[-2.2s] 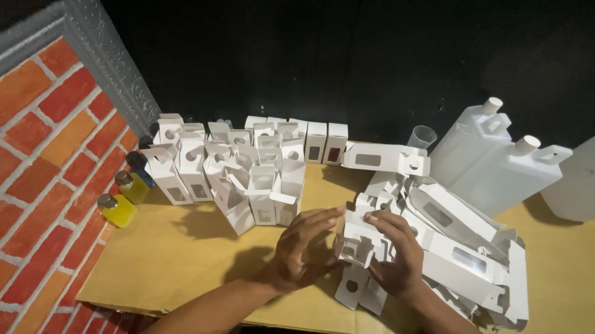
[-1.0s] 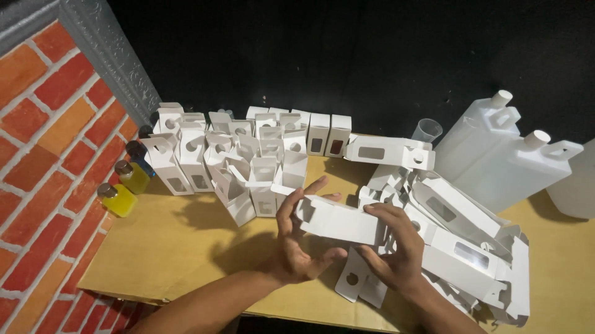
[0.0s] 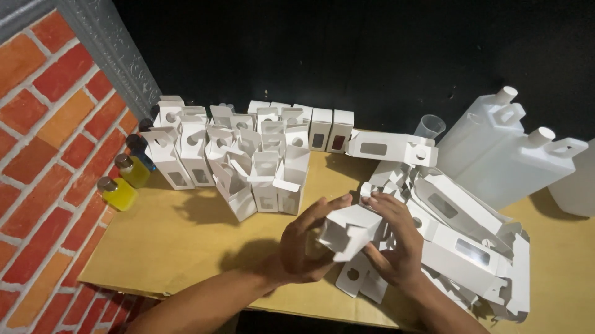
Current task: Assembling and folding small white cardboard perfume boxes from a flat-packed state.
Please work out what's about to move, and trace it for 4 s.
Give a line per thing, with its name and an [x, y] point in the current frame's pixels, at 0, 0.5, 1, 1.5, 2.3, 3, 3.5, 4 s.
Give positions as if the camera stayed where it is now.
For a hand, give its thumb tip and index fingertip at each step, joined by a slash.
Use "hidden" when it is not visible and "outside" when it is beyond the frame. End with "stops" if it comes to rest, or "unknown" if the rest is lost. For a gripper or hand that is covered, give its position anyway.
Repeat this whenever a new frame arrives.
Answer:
white cardboard perfume box with window: [353, 230] [362, 237] [366, 237] [367, 229] [373, 216] [375, 216] [367, 211] [367, 202]
left hand: [343, 252]/[321, 201] [343, 244]/[334, 222] [346, 248]/[347, 249] [357, 260]/[361, 256] [353, 240]/[342, 199] [353, 245]/[342, 199] [353, 241]/[338, 197] [352, 236]/[342, 192]
right hand: [360, 236]/[370, 203] [354, 235]/[364, 195] [366, 224]/[388, 190] [389, 235]/[373, 200] [374, 234]/[375, 210] [379, 238]/[381, 210] [368, 235]/[371, 210] [370, 228]/[373, 196]

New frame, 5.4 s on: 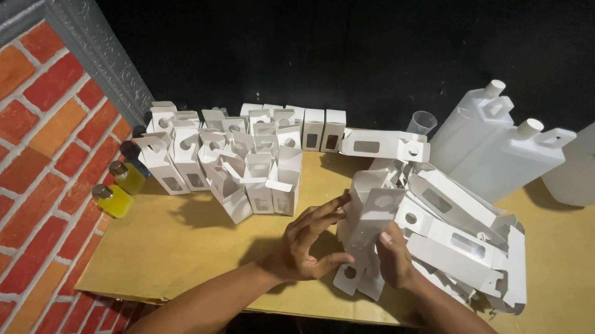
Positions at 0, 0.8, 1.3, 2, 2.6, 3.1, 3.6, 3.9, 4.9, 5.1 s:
white cardboard perfume box with window: [369, 213] [358, 228] [350, 233] [355, 235] [343, 234] [349, 231] [350, 231] stops
left hand: [354, 260]/[339, 215] [351, 250]/[340, 220] [341, 248]/[327, 218] [352, 248]/[349, 227] [347, 253]/[346, 231] [350, 247]/[337, 209] [350, 256]/[342, 210] stops
right hand: [381, 234]/[355, 221] [372, 240]/[377, 223] [356, 249]/[362, 239] [371, 232]/[378, 225] [363, 234]/[362, 233] [353, 251]/[350, 216] [339, 266]/[337, 225] [344, 261]/[339, 225] [351, 277]/[342, 230] [357, 284]/[346, 228]

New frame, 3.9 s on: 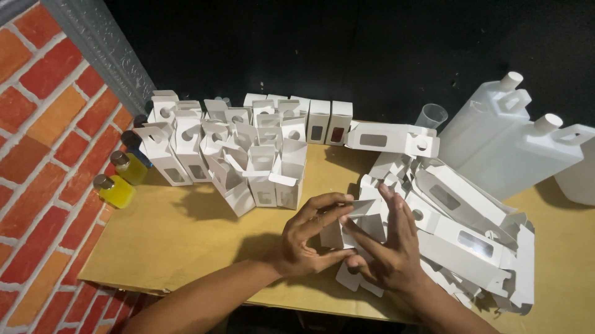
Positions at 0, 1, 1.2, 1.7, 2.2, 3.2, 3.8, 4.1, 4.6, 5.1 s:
left hand: [355, 256]/[347, 207] [354, 255]/[347, 212] [354, 256]/[344, 210] [346, 252]/[333, 211] [340, 241]/[332, 207] [336, 226]/[336, 189] [331, 221]/[343, 198] [346, 227]/[346, 201] [342, 224]/[341, 200] [333, 228]/[346, 203]
right hand: [348, 260]/[344, 222] [355, 276]/[346, 227] [361, 284]/[351, 225] [351, 245]/[375, 198] [367, 246]/[388, 201] [365, 226]/[360, 208] [376, 234]/[375, 199] [378, 249]/[380, 198] [355, 246]/[381, 201] [367, 251]/[384, 205]

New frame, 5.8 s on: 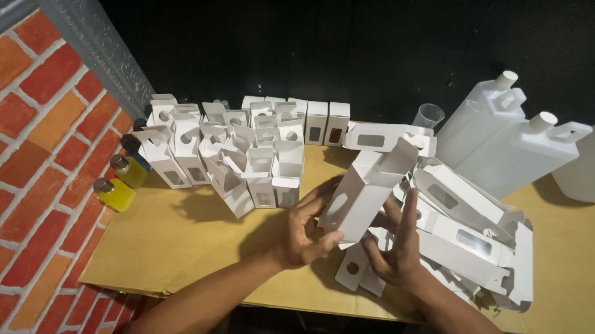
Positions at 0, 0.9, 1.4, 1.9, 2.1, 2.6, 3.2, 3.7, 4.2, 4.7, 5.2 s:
white cardboard perfume box with window: [361, 198] [362, 197] [374, 205] [372, 205] [373, 204] [382, 211] [383, 204] [374, 209] [363, 201] [354, 206] [349, 214]
left hand: [337, 235]/[343, 182] [337, 221]/[355, 202] [355, 244]/[348, 198] [361, 242]/[342, 202] [359, 257]/[339, 210] [367, 276]/[365, 236] [364, 268]/[365, 241] [356, 249]/[339, 204] [341, 228]/[331, 194] [333, 228]/[323, 189] [326, 253]/[347, 205]
right hand: [366, 229]/[418, 195] [366, 233]/[382, 184] [385, 225]/[372, 232] [363, 233]/[355, 224] [377, 230]/[362, 219] [394, 218]/[367, 204] [387, 221]/[374, 217] [378, 229]/[368, 190] [375, 232]/[361, 207] [358, 226]/[379, 201] [351, 239]/[365, 206]

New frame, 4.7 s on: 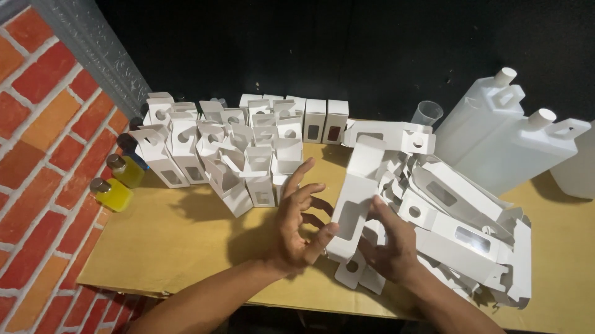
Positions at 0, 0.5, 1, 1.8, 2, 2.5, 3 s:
white cardboard perfume box with window: [354, 206] [349, 213] [354, 211] [376, 207] [387, 203] [367, 233] [360, 225]
left hand: [333, 228]/[323, 189] [326, 253]/[347, 205] [342, 252]/[351, 206] [339, 246]/[361, 233] [338, 246]/[364, 231] [349, 246]/[341, 209] [345, 242]/[346, 219]
right hand: [358, 226]/[380, 201] [351, 238]/[365, 205] [355, 249]/[369, 205] [385, 248]/[409, 178] [374, 228]/[429, 174] [359, 244]/[364, 211] [369, 293]/[389, 263]

